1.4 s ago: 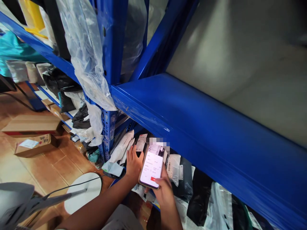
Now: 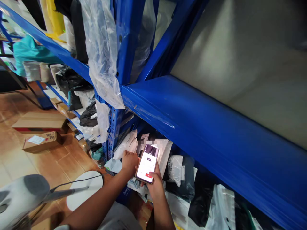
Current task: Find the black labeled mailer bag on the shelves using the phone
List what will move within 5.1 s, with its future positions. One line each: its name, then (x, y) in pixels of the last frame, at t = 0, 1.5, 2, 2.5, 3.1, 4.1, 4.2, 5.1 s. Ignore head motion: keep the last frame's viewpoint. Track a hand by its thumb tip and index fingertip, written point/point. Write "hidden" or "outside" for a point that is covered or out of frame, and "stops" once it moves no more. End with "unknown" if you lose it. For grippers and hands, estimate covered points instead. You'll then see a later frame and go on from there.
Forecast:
smartphone: (147, 164) (136, 165) (135, 166) (137, 166) (158, 167) (154, 164) stops
black mailer bag with white label: (142, 145) (142, 147) hidden hidden (138, 151) (140, 147) stops
left hand: (137, 156)/(135, 158) (143, 163)/(140, 159) unknown
right hand: (148, 172)/(150, 155) (140, 166)/(138, 155) (139, 166)/(137, 155) (138, 182)/(140, 157) (155, 176)/(163, 158) (156, 167)/(158, 158) (156, 167)/(158, 158) (156, 168)/(157, 160)

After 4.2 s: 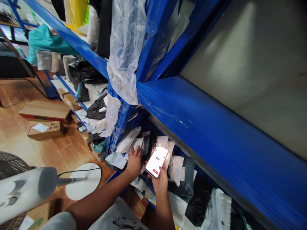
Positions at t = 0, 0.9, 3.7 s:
right hand: (158, 165)/(161, 157) (158, 166)/(159, 158) (155, 174)/(164, 156)

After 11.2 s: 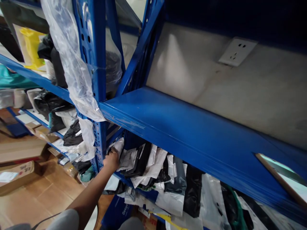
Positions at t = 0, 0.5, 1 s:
white mailer bag: (117, 148) (121, 157) (122, 159)
left hand: (118, 161)/(113, 148) (121, 167)/(125, 157) (125, 172)/(127, 164)

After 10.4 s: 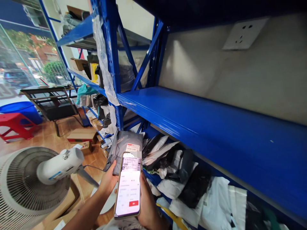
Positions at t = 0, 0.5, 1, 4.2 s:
smartphone: hidden (130, 180) (137, 174) (151, 167)
dark gray labeled mailer bag: hidden hidden (121, 151) (133, 137)

